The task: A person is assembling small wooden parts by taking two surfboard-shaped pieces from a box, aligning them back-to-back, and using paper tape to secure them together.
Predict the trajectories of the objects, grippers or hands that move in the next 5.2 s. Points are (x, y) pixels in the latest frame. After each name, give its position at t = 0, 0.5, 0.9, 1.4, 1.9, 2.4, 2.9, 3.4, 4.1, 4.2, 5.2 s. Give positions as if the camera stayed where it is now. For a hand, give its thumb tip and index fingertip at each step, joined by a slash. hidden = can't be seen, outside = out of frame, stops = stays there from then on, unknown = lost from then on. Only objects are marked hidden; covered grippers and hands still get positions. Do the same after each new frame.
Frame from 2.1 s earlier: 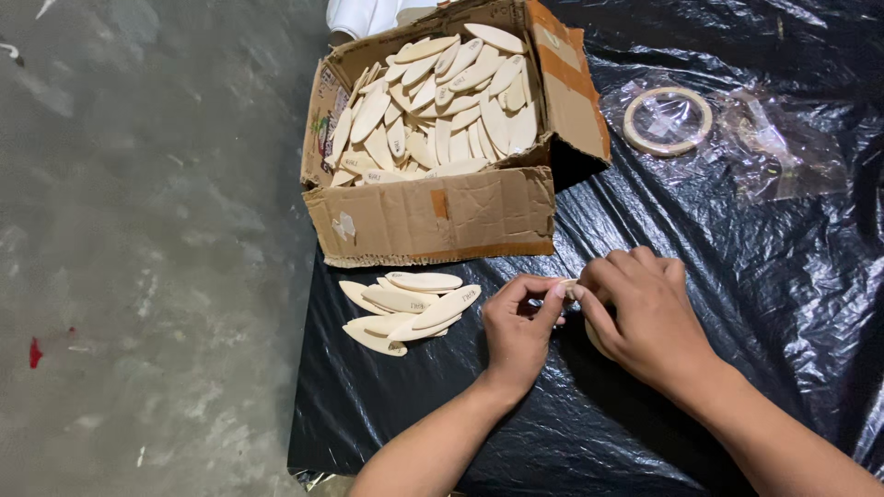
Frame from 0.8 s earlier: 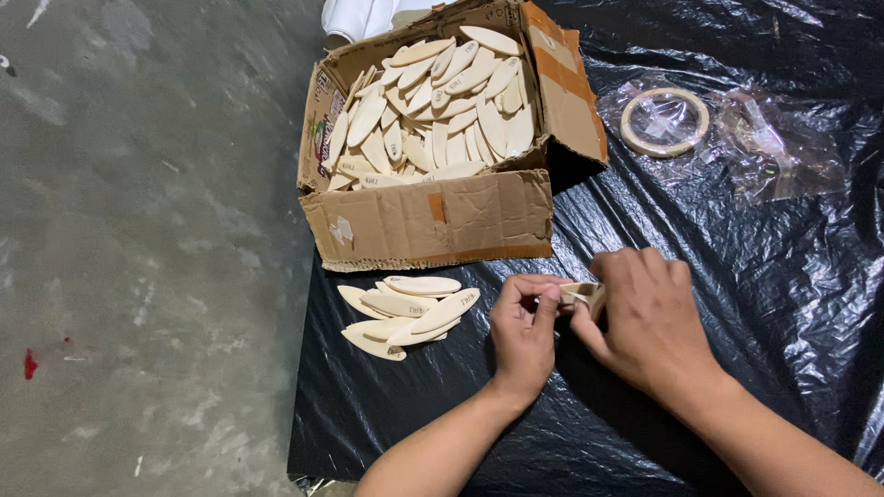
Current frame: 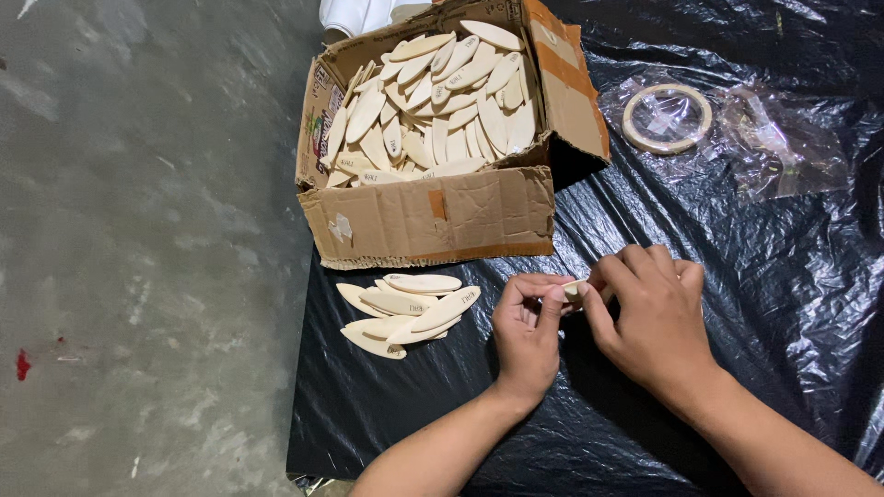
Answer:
roll of paper tape: (650, 304) (655, 303) (653, 301) (654, 303) (655, 303) (653, 303) (640, 306) (628, 310) (646, 296) (646, 296) (639, 293)
left hand: (559, 286)/(555, 292) (564, 289)/(558, 296) (557, 288)/(554, 294) (558, 288)/(553, 296) (560, 290)/(555, 299) (565, 294)/(557, 297) (564, 294)/(547, 296) (551, 283)/(532, 291) (555, 285)/(535, 294) (558, 284)/(538, 294) (564, 294)/(541, 302)
right hand: (584, 290)/(595, 293) (585, 290)/(601, 296) (582, 291)/(599, 293) (583, 293)/(598, 294) (585, 291)/(601, 294) (581, 291)/(592, 285) (575, 296)/(592, 294) (572, 311)/(597, 269) (582, 283)/(595, 286) (584, 282)/(597, 285) (578, 282)/(586, 270)

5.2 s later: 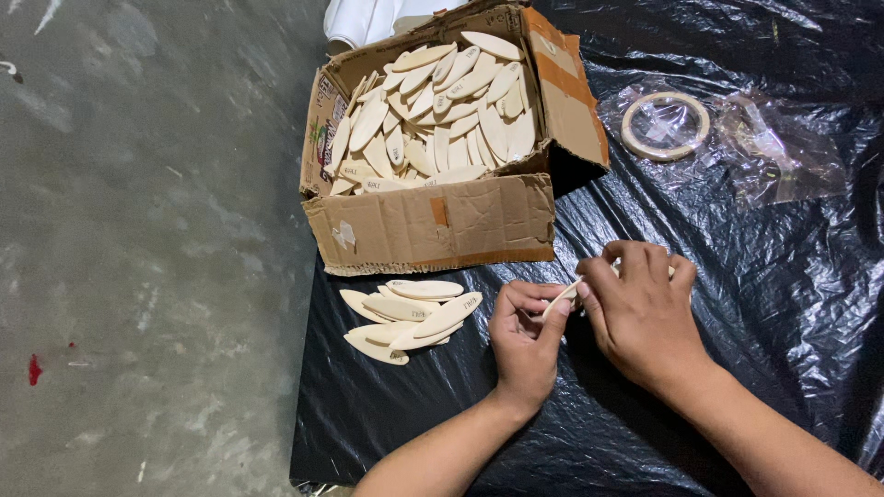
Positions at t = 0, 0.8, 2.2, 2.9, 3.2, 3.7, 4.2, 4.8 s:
roll of paper tape: (639, 298) (640, 301) (648, 298) (649, 298) (649, 297) (650, 298) (662, 302) (635, 314)
left hand: (565, 299)/(542, 307) (569, 296)/(561, 289) (558, 294)/(554, 297) (565, 296)/(561, 299) (560, 296)/(557, 297) (562, 292)/(553, 290) (578, 301)/(574, 296) (569, 298)/(565, 303)
right hand: (578, 287)/(586, 275) (576, 297)/(585, 288) (586, 291)/(599, 284) (588, 290)/(603, 288) (583, 290)/(582, 280) (580, 295)/(587, 290) (592, 300)/(599, 301) (580, 330)/(594, 288)

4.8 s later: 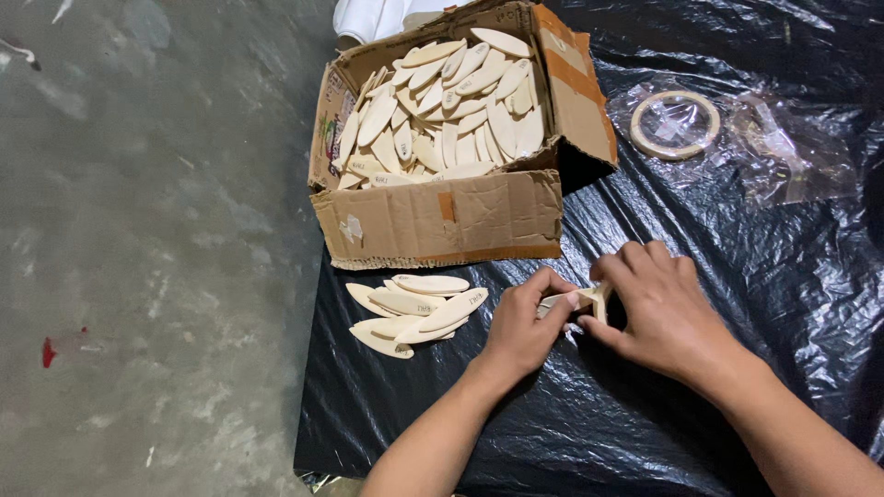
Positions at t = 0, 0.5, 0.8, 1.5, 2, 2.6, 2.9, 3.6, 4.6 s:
roll of paper tape: (639, 311) (649, 294) (654, 294) (653, 299) (656, 303) (656, 293) (664, 292) (666, 292) (651, 291)
right hand: (584, 326)/(599, 285) (591, 291)/(606, 270) (589, 291)/(606, 283) (595, 296)/(606, 288) (595, 289)/(602, 286) (595, 289)/(602, 293) (602, 286)/(609, 288) (598, 284)/(615, 284) (592, 304)/(602, 296)

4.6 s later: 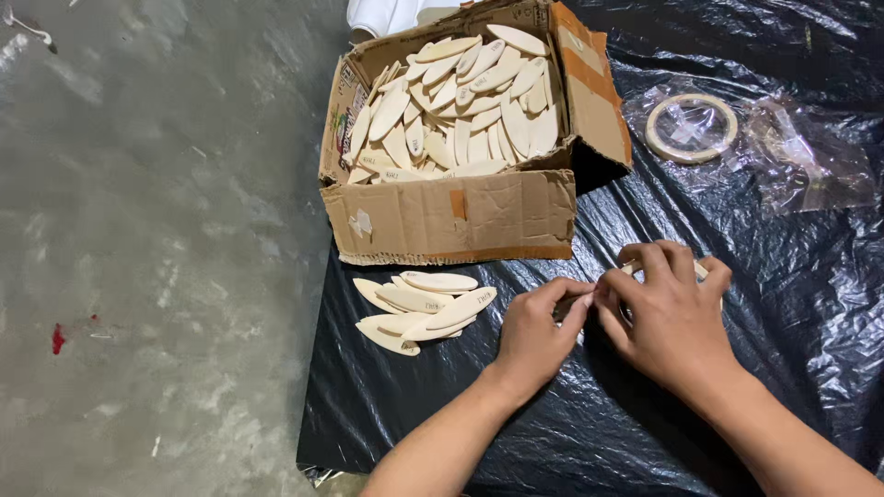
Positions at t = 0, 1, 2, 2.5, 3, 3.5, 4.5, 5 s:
surfboard-shaped wooden piece: (569, 304) (561, 307) (555, 308) (551, 307) (550, 307) (553, 297) (546, 294) (538, 292)
roll of paper tape: (663, 295) (658, 295) (649, 301) (649, 303) (647, 301) (624, 309) (620, 319) (629, 329)
left hand: (588, 298)/(592, 292) (589, 299)/(586, 302) (579, 299)/(572, 304) (579, 292)/(570, 300) (557, 271)/(556, 284) (578, 291)/(557, 266) (579, 283)/(563, 273) (573, 281)/(546, 278)
right hand: (602, 307)/(613, 299) (597, 306)/(602, 299) (580, 303)/(593, 301) (581, 299)/(598, 302) (583, 299)/(594, 303) (575, 309)/(582, 279) (572, 313)/(579, 280) (586, 308)/(606, 292)

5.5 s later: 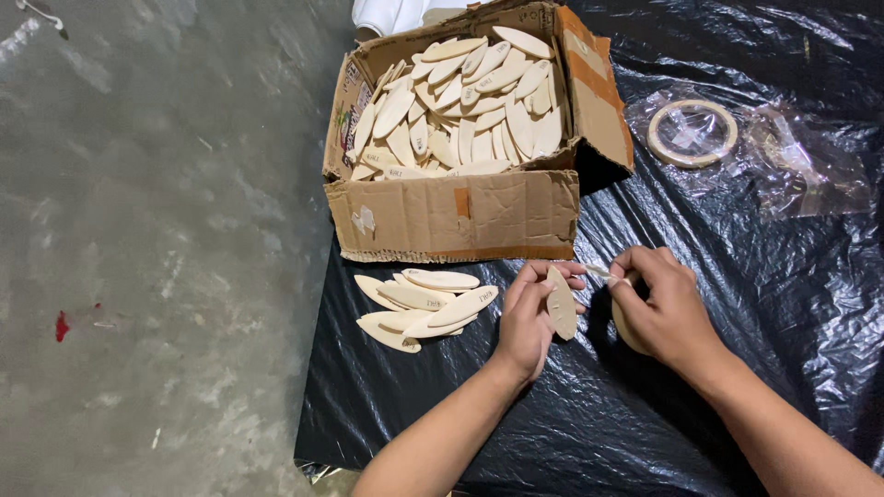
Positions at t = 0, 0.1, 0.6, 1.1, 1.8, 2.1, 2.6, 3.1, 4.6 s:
surfboard-shaped wooden piece: (559, 302) (560, 303) (565, 292) (589, 302) (591, 301) (588, 296) (585, 293) (579, 293) (588, 290)
roll of paper tape: (651, 312) (651, 312) (658, 324) (644, 328) (646, 327) (647, 325) (646, 326) (646, 325) (643, 339)
left hand: (553, 279)/(565, 276) (554, 280)/(564, 277) (559, 273)/(562, 266) (583, 289)/(582, 273) (587, 294)/(579, 271) (587, 293)/(581, 277) (582, 288)/(579, 281) (575, 286)/(569, 288) (571, 280)/(560, 287)
right hand: (613, 284)/(613, 282) (614, 288)/(614, 285) (603, 281)/(604, 286) (593, 285)/(597, 296) (593, 284)/(602, 299) (592, 286)/(603, 303) (593, 293)/(604, 305) (590, 305)/(600, 307) (601, 294)/(620, 265)

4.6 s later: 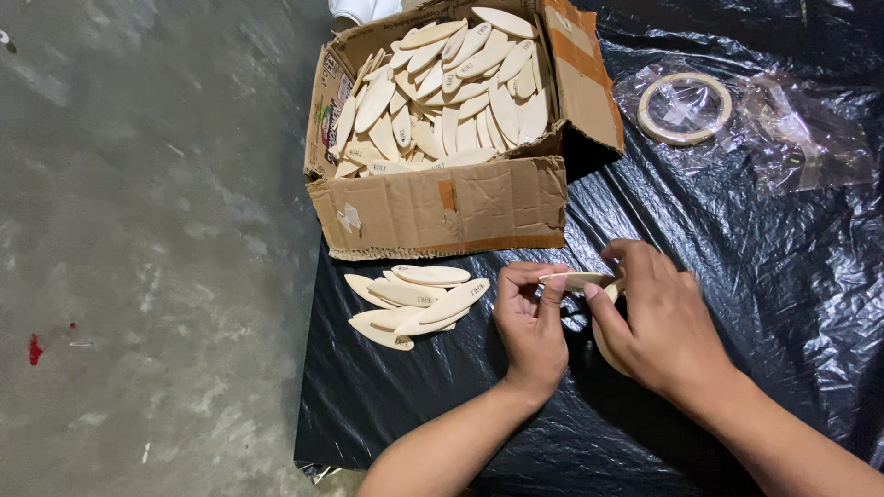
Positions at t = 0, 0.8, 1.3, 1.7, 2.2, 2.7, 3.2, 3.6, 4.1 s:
surfboard-shaped wooden piece: (576, 280) (571, 281) (565, 281) (566, 280) (554, 273) (560, 272) (562, 275) (564, 276) (558, 284)
roll of paper tape: (634, 327) (636, 327) (630, 320) (631, 313) (634, 302) (639, 301) (641, 302) (642, 300) (640, 288)
left hand: (557, 271)/(548, 278) (559, 279)/(550, 282) (565, 284)/(543, 286) (575, 275)/(565, 274) (546, 268)/(544, 267) (558, 271)/(555, 271) (558, 272)/(556, 273) (563, 273)/(558, 273) (573, 278)/(550, 279)
right hand: (589, 283)/(608, 252) (588, 281)/(591, 285) (585, 286)/(590, 285) (582, 292)/(596, 278) (588, 294)/(599, 271) (593, 275)/(600, 267) (592, 273)/(592, 265) (593, 273)/(600, 265) (589, 281)/(597, 273)

